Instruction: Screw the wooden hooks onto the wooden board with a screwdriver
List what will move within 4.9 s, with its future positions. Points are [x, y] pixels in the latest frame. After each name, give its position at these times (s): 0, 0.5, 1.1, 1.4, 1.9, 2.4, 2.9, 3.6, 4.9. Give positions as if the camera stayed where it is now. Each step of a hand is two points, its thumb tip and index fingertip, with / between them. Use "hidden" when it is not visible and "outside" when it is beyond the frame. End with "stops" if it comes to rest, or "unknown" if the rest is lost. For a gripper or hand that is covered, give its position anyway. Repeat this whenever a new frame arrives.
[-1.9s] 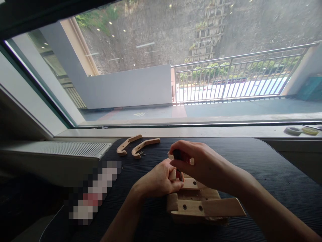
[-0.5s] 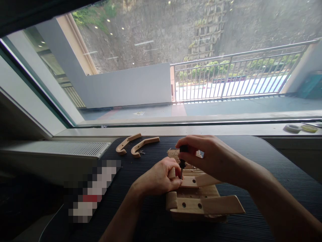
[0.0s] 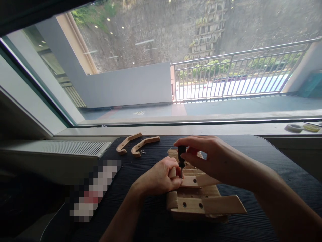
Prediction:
right hand: [186, 156]/[175, 149] [183, 156]/[176, 148] [181, 157]/[180, 151] [184, 155]/[176, 151] [181, 158]/[181, 153] [182, 156]/[176, 153] [184, 154]/[174, 149] [186, 154]/[174, 148] [177, 159]/[171, 151]

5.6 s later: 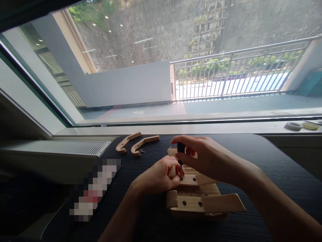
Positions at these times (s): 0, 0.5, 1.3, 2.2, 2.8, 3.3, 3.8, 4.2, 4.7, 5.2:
black-handled screwdriver: [181, 156] [183, 160] [183, 164] [179, 163] [180, 159] stops
left hand: [179, 178]/[185, 178] [179, 180]/[184, 172] [182, 188]/[183, 181] [183, 185]/[185, 180] [184, 182]/[183, 178] stops
right hand: [179, 154]/[172, 146] [183, 161]/[171, 156] [186, 169]/[167, 159] [180, 167]/[169, 162] [176, 161]/[172, 156] [180, 158]/[173, 155] [180, 157]/[174, 154] [182, 155]/[174, 152] [185, 154]/[176, 152] [180, 155]/[179, 153]

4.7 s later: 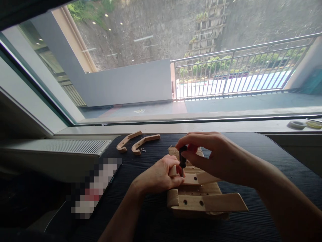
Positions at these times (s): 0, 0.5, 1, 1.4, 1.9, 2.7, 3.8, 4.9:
left hand: [183, 181]/[183, 177] [184, 180]/[180, 180] [183, 181]/[184, 178] [183, 180]/[184, 179] [183, 180]/[185, 179] [183, 180]/[186, 179] [191, 164]/[190, 167] [188, 167]/[185, 162]

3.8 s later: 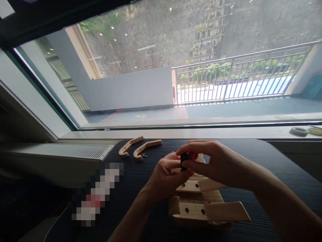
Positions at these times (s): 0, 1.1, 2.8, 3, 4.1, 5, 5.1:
black-handled screwdriver: [184, 163] [185, 163] [178, 172] [178, 172] [178, 169] [179, 166] [180, 166]
left hand: [193, 171]/[192, 174] [189, 173]/[186, 169] [183, 197]/[184, 186] [183, 196]/[184, 186] [183, 196]/[181, 187] stops
right hand: [182, 163]/[177, 160] [182, 163]/[178, 163] [195, 165]/[185, 185] unknown

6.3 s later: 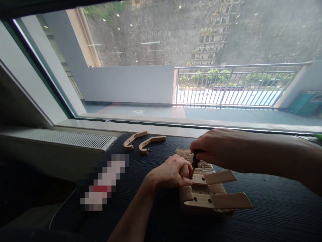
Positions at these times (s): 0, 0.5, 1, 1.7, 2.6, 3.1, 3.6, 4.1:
right hand: [202, 157]/[207, 165] [205, 158]/[207, 166] [207, 162]/[209, 169] [205, 157]/[211, 166] [210, 159]/[213, 167] [218, 162]/[213, 172] unknown

